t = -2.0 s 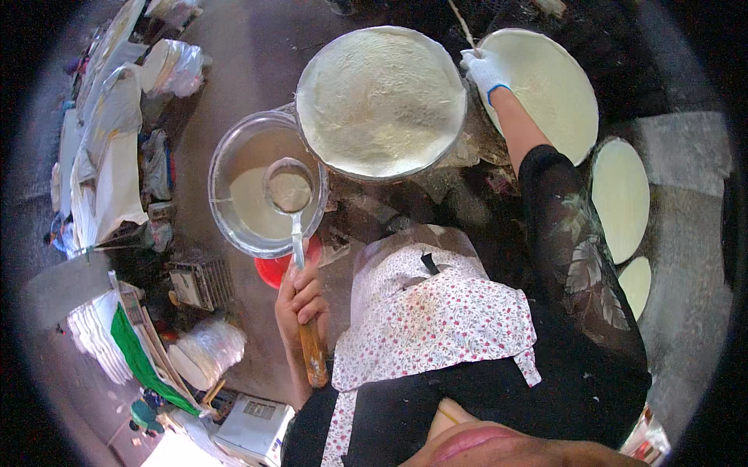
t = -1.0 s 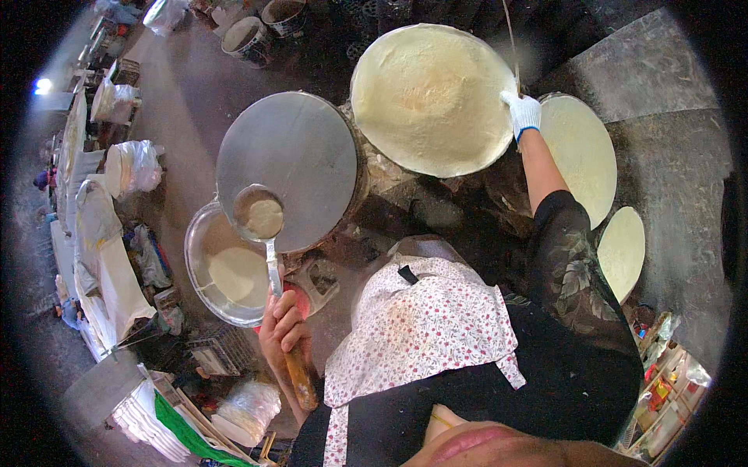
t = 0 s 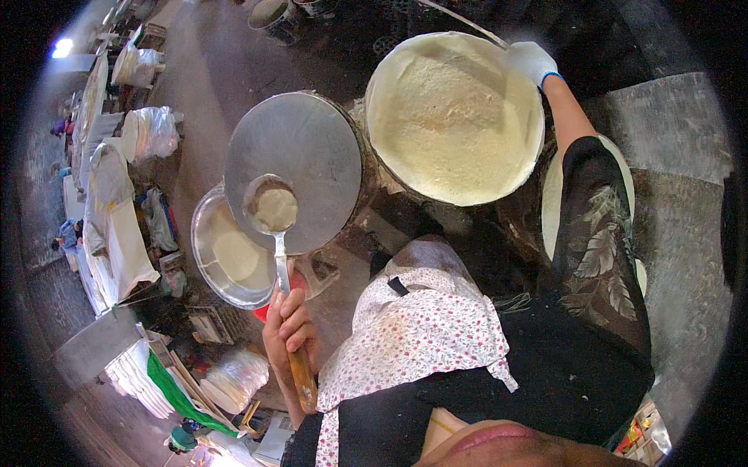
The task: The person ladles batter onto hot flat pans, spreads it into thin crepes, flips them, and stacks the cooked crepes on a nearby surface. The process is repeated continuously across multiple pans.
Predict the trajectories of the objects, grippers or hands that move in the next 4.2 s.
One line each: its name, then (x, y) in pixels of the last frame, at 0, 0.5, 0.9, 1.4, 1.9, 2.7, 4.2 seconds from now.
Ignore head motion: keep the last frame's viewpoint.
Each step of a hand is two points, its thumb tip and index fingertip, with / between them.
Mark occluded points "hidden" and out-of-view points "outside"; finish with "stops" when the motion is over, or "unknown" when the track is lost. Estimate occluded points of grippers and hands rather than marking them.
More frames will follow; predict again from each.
metal ladle with wooden handle: (283, 276) (276, 267) (327, 296) (355, 298) (367, 337) (337, 344) (346, 357)
long flat spatula: (470, 23) (669, 331) outside (475, 462) (410, 374) (442, 413) (448, 435)
thin round crepe: (455, 118) (543, 228) (490, 415) (442, 445) hidden hidden hidden
thin round crepe: hidden (533, 258) (481, 427) (440, 456) (420, 406) (414, 420) (412, 423)
left hand: (273, 294)/(289, 267) (262, 277)/(285, 252) (311, 304)/(338, 288) (335, 301)/(369, 294) (352, 343)/(381, 331) (327, 349)/(359, 339) (339, 365)/(363, 347)
right hand: (500, 57)/(506, 55) (637, 309)/(643, 300) outside (455, 466)/outside (386, 396)/(391, 399) (415, 408)/(416, 411) (431, 424)/(428, 423)

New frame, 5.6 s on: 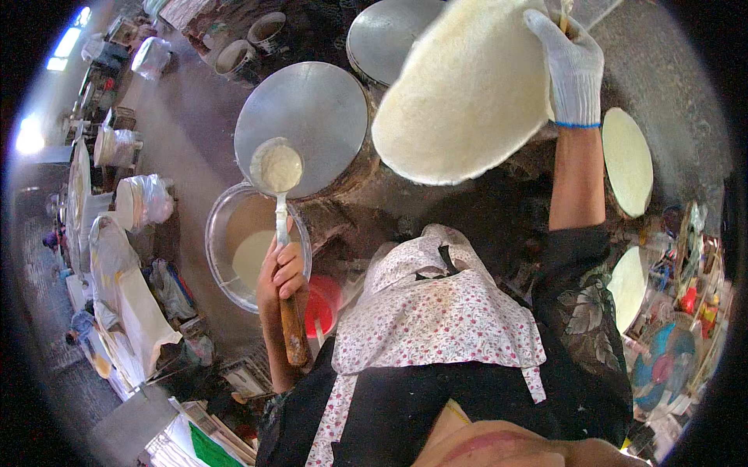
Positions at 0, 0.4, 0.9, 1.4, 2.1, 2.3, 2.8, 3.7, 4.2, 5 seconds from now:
metal ladle with wooden handle: (282, 236) (288, 225) (307, 198) (305, 210) (312, 223) (313, 205) (341, 157) (366, 118) (396, 97) (347, 143)
long flat spatula: (566, 14) (513, 12) (487, 7) (422, 11) (401, 8) (487, 26) (491, 50) (476, 63) (432, 98) (431, 100)
thin round crepe: (467, 93) (418, 55) (423, 54) (448, 3) (396, 35) (406, 38) stops
left hand: (270, 245)/(289, 219) (280, 243)/(286, 233) (297, 212)/(308, 189) (300, 224)/(306, 199) (305, 239)/(314, 216) (303, 218)/(317, 196) (330, 168)/(345, 151) (364, 120)/(369, 106) (404, 96)/(401, 87) (339, 143)/(350, 123)
right hand: (536, 18)/(538, 27) (480, 38)/(484, 43) (485, 33)/(489, 33) outside (395, 11)/(394, 4) (489, 57)/(494, 63) (472, 87)/(488, 75) (475, 103)/(488, 74) (460, 147)/(462, 128) (466, 145)/(462, 124)

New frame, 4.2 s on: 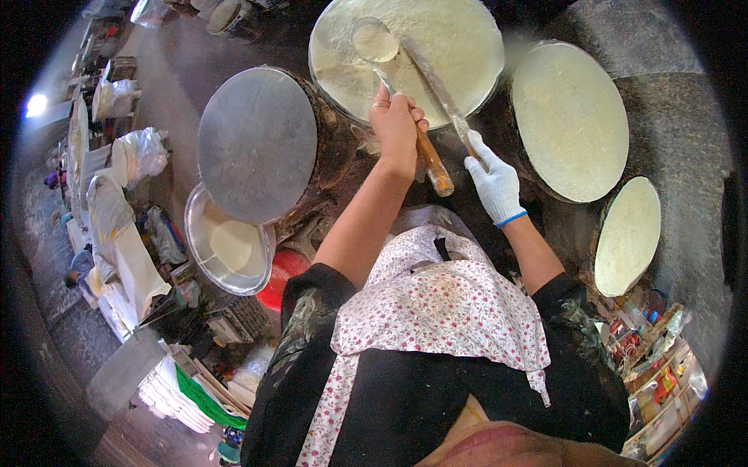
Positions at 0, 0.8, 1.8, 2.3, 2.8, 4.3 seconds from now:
metal ladle with wooden handle: (395, 99) (324, 176) (267, 253) (296, 231) (250, 242) (191, 213)
long flat spatula: (442, 96) (440, 100) (339, 134) (291, 195) (257, 228) (294, 62)
left hand: (405, 98)/(402, 86) (314, 177)/(329, 147) (260, 255)/(250, 243) (298, 231)/(291, 222) (238, 239)/(243, 245) (181, 204)/(180, 228)
right hand: (469, 163)/(474, 138) (476, 162)/(474, 135) (407, 191)/(387, 153) (329, 199)/(321, 186) (309, 247)/(294, 224) (376, 158)/(366, 108)

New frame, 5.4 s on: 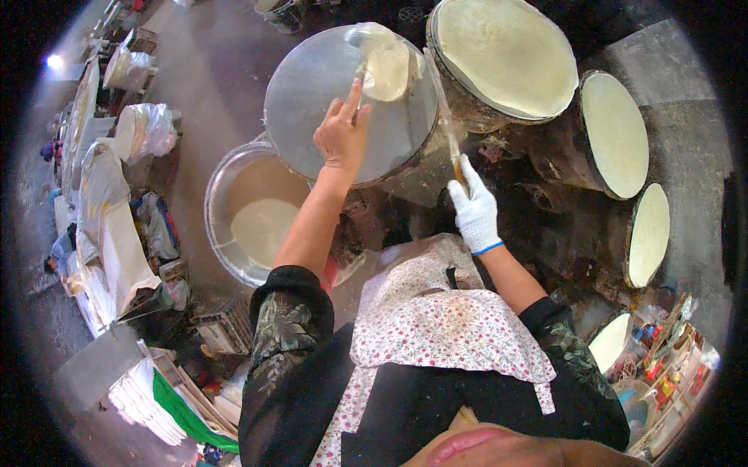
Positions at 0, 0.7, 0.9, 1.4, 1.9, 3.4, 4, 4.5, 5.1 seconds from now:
metal ladle with wooden handle: (355, 93) (299, 192) (293, 197) (280, 224) (291, 236) (336, 259) (312, 242) (306, 217) (216, 287)
long flat spatula: (445, 117) (416, 95) (384, 87) (411, 73) (347, 84) (322, 131) (324, 89) (341, 133) (321, 170)
left hand: (362, 109)/(356, 83) (307, 201)/(315, 187) (300, 210)/(309, 199) (286, 232)/(297, 228) (302, 245)/(306, 232) (347, 268)/(354, 264) (322, 251)/(324, 242) (320, 229)/(299, 218) (245, 291)/(216, 275)
right hand: (451, 183)/(463, 160) (423, 131)/(434, 113) (409, 128)/(414, 110) (413, 108)/(421, 91) (383, 120)/(381, 102) (380, 138)/(364, 128) (366, 96)/(355, 86) (398, 117)/(381, 109) (374, 219)/(350, 189)

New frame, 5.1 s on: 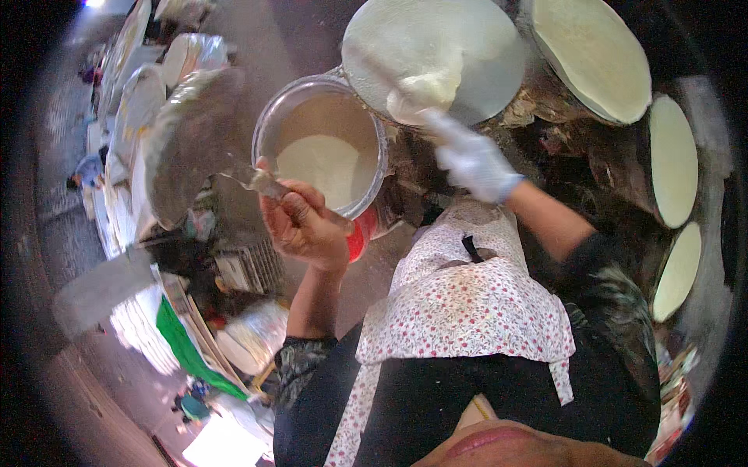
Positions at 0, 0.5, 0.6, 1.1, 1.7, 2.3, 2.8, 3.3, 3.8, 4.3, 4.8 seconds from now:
metal ladle with wooden handle: (257, 181) (285, 225) (289, 225) (304, 218) (321, 222) (330, 225) (335, 229) (362, 161) (395, 200) (345, 231) (337, 241)
long flat spatula: (400, 88) (441, 91) (374, 90) (398, 125) (459, 104) (411, 110) (441, 103) (464, 131) (431, 139) (484, 126) (449, 148)
left hand: (291, 191)/(260, 168) (300, 233)/(283, 208) (304, 236)/(289, 211) (320, 232)/(308, 203) (335, 239)/(322, 210) (344, 242)/(333, 211) (345, 249)/(339, 211) (356, 152)/(358, 128) (391, 187)/(393, 185) (333, 214)/(335, 220) (326, 229)/(329, 233)
right hand: (446, 150)/(428, 113) (437, 145)/(444, 116) (405, 153)/(403, 122) (429, 173)/(426, 141) (475, 158)/(474, 131) (446, 163)/(440, 135) (464, 146)/(466, 127) (482, 171)/(484, 150) (466, 185)/(464, 163) (489, 192)/(494, 172) (471, 196)/(464, 183)

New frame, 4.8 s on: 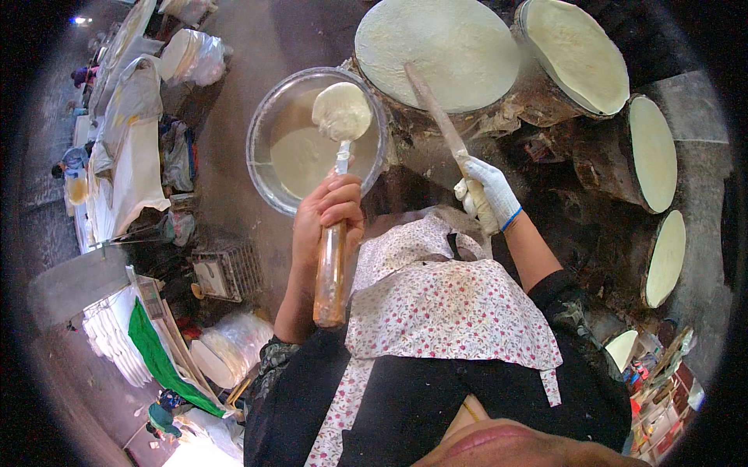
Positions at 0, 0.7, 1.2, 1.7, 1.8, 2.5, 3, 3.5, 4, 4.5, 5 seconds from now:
metal ladle with wooden handle: (339, 181) (354, 135) (457, 33) (472, 98) (476, 101) (483, 120) (500, 112) (576, 149) (578, 148) (597, 143) (569, 41)
long flat spatula: (442, 121) (442, 110) (543, 96) (575, 69) (571, 67) (574, 68) (554, 229) (464, 321) (389, 376) (423, 428) (604, 132)
thin round crepe: (575, 55) (575, 55) (575, 55) (575, 55) (605, 62) (608, 66) (549, 226) (526, 361) (455, 352) (458, 379) hidden
left hand: (327, 170)/(332, 169) (346, 148)/(357, 120) (447, 36)/(467, 28) (462, 89)/(480, 83) (465, 92)/(487, 84) (470, 109)/(498, 101) (499, 98)/(523, 109) (585, 139)/(586, 166) (589, 139)/(588, 167) (591, 133)/(610, 153) (572, 41)/(576, 43)
right hand: (465, 164)/(456, 156) (467, 173)/(469, 146) (546, 158)/(553, 136) (574, 137)/(570, 116) (569, 128)/(567, 111) (580, 127)/(578, 122) (518, 267)/(525, 268) (479, 392)/(476, 391) (407, 363)/(401, 360) (433, 403)/(434, 408) (580, 163)/(590, 159)

